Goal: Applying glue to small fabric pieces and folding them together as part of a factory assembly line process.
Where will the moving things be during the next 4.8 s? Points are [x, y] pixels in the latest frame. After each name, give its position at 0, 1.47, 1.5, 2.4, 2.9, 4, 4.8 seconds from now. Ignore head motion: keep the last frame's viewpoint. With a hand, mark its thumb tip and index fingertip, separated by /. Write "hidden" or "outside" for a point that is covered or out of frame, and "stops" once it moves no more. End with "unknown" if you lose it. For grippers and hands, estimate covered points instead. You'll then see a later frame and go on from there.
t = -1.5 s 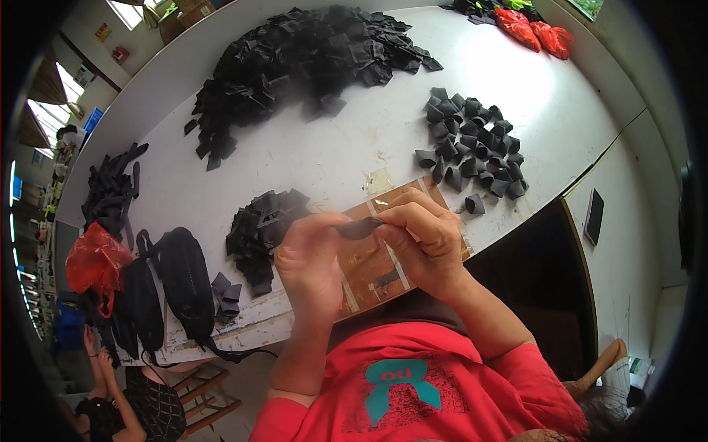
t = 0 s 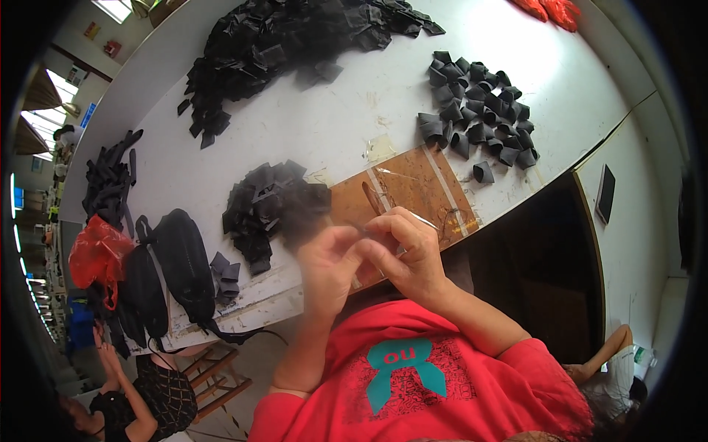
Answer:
small black fabric piece: [363, 234] [352, 195] [349, 195] [364, 193] [457, 110] [458, 175] [458, 175]
left hand: [361, 236]/[359, 234] [339, 190]/[341, 165] [328, 193]/[334, 171] [340, 185]/[346, 179] [311, 219]/[302, 209] [353, 266]/[350, 254] [351, 261]/[351, 252]
right hand: [367, 243]/[375, 234] [360, 217]/[371, 172] [359, 216]/[370, 176] [373, 214]/[377, 190] [431, 137]/[431, 163] [368, 233]/[363, 238] [371, 238]/[367, 242]

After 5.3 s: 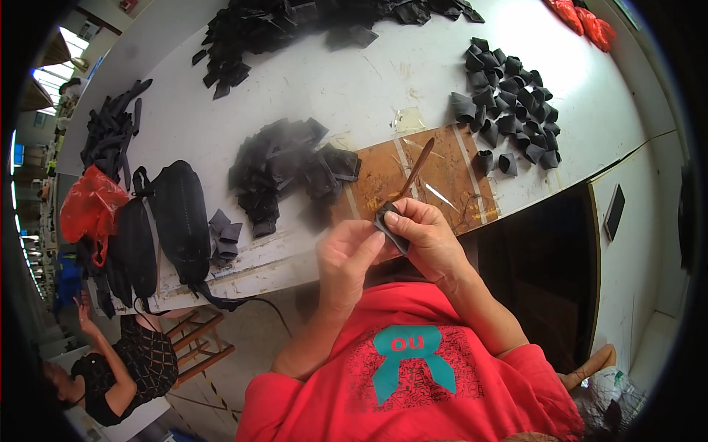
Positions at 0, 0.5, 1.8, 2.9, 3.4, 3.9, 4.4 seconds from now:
small black fabric piece: [391, 227] [385, 208] [398, 181] [385, 163] [383, 174] [384, 144] [411, 100]
left hand: [377, 233]/[378, 225] [381, 221]/[379, 217] [388, 162]/[394, 129] [373, 158]/[376, 140] [380, 171]/[386, 160] [383, 144]/[383, 149] [423, 119]/[416, 103]
right hand: [390, 213]/[385, 215] [396, 232]/[397, 217] [417, 136]/[425, 173] [416, 174]/[419, 152] [415, 172]/[417, 154] [414, 160]/[421, 136] [454, 104]/[448, 121]

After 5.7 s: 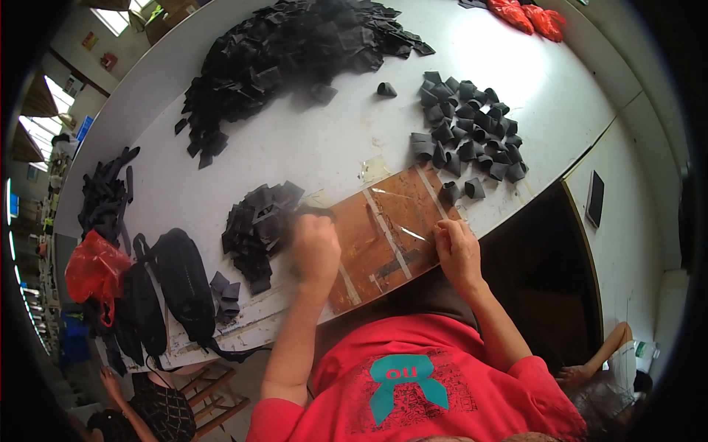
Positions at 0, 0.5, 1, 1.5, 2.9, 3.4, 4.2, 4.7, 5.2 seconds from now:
small black fabric piece: hidden hidden hidden hidden [384, 274] [384, 274] [364, 277] [361, 269] [358, 261]
left hand: [331, 229]/[327, 225] [320, 228]/[317, 226] [319, 229]/[317, 228] [324, 230]/[319, 224] [361, 274]/[367, 267] [370, 274]/[370, 271] [354, 273]/[354, 274] [353, 264]/[347, 262] [359, 271]/[351, 255]
right hand: [440, 233]/[441, 225] [430, 228]/[432, 228] [429, 231]/[432, 228] [431, 231]/[433, 228] [380, 249]/[377, 254] [377, 249]/[375, 253] [371, 276]/[373, 270] [366, 274]/[367, 263] [367, 257]/[367, 255]

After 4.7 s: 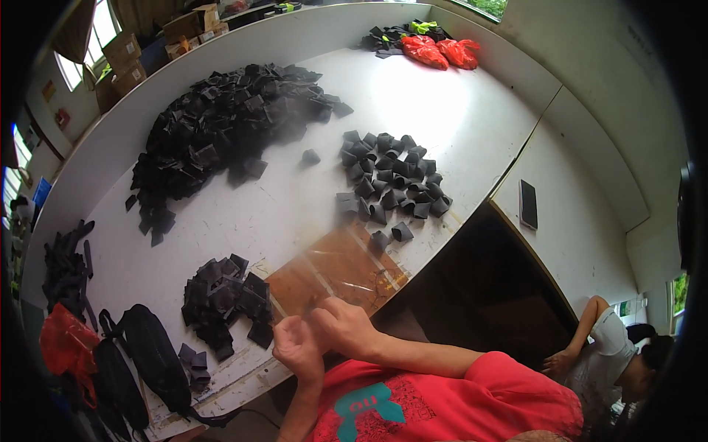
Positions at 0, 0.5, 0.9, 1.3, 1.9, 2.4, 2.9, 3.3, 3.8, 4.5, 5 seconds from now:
small black fabric piece: [312, 325] [308, 318] [322, 310] [323, 315] [324, 341] [309, 308] [292, 279] [298, 280] [295, 289] [289, 281] [267, 273]
left hand: [304, 322]/[298, 321] [311, 326]/[300, 314] [322, 314]/[316, 311] [324, 324]/[319, 323] [314, 341]/[309, 335] [291, 299]/[288, 288] [271, 276]/[275, 259] [277, 281]/[282, 261] [278, 288]/[284, 272] [285, 273]/[280, 265] [233, 276]/[237, 271]
right hand: [317, 328]/[315, 318] [314, 313]/[314, 311] [327, 308]/[326, 311] [331, 317]/[332, 320] [328, 322]/[334, 339] [309, 288]/[316, 299] [292, 249]/[300, 268] [294, 253]/[310, 271] [292, 265]/[307, 281] [567, 30]/[596, 44] [340, 262]/[338, 239]

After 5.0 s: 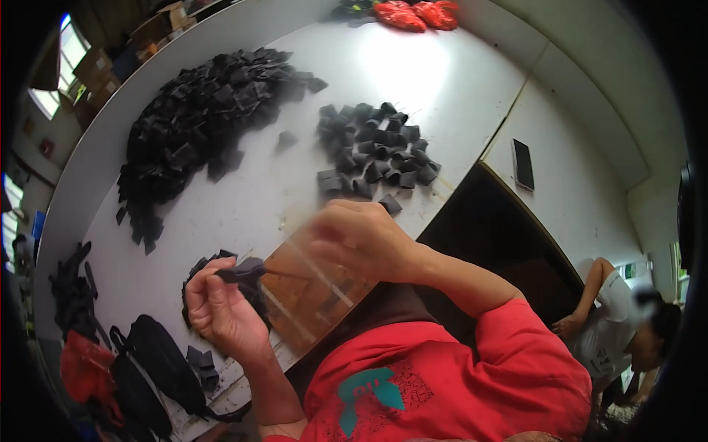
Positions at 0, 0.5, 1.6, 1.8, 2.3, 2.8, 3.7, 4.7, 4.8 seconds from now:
small black fabric piece: [244, 272] [253, 275] [264, 269] [316, 158] [326, 177] hidden hidden hidden hidden
small black fabric piece: hidden hidden hidden hidden hidden [254, 299] [298, 305] [281, 275] [281, 270]
left hand: [212, 280]/[215, 274] [227, 285]/[229, 282] [241, 263]/[242, 258] [236, 256]/[225, 255] [224, 257]/[223, 257] [236, 311]/[236, 307] [295, 315]/[281, 309] [255, 268]/[254, 254] [259, 270]/[255, 256]
right hand: [316, 251]/[312, 226] [277, 284]/[274, 260] [287, 273]/[296, 263] [327, 161]/[333, 182] [324, 215]/[320, 198] [344, 239]/[346, 234] [315, 302]/[308, 297] [272, 241]/[288, 267] [274, 246]/[291, 269]

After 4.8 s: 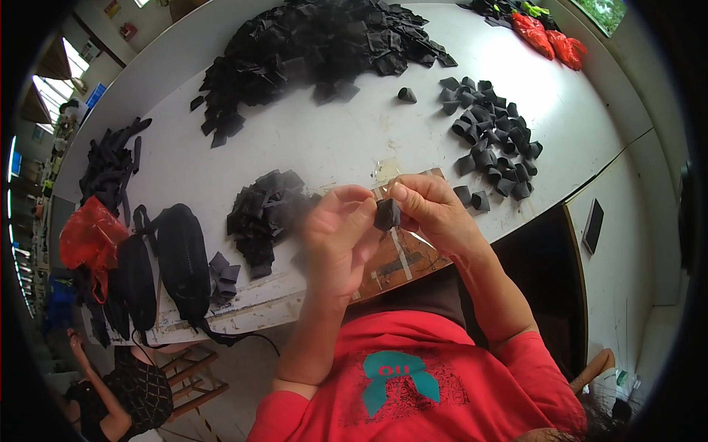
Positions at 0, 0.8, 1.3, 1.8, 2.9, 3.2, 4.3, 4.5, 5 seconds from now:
small black fabric piece: [386, 214] [391, 209] [371, 203] [384, 210] hidden hidden hidden hidden hidden
small black fabric piece: hidden hidden hidden hidden [315, 231] [329, 252] [305, 259] [313, 265] [338, 262]
left hand: [365, 204]/[366, 188] [390, 209]/[394, 199] [342, 197]/[355, 186] [371, 208]/[372, 193] [303, 239]/[307, 228] [319, 267]/[304, 246] [291, 266]/[295, 267] [303, 272]/[304, 274] [326, 268]/[317, 257]
right hand: [393, 188]/[394, 218] [385, 222]/[400, 212] [388, 224]/[398, 202] [393, 218]/[399, 205] [350, 257]/[352, 255] [339, 235]/[329, 243] [329, 241]/[341, 234] [317, 273]/[326, 254] [352, 270]/[348, 259]

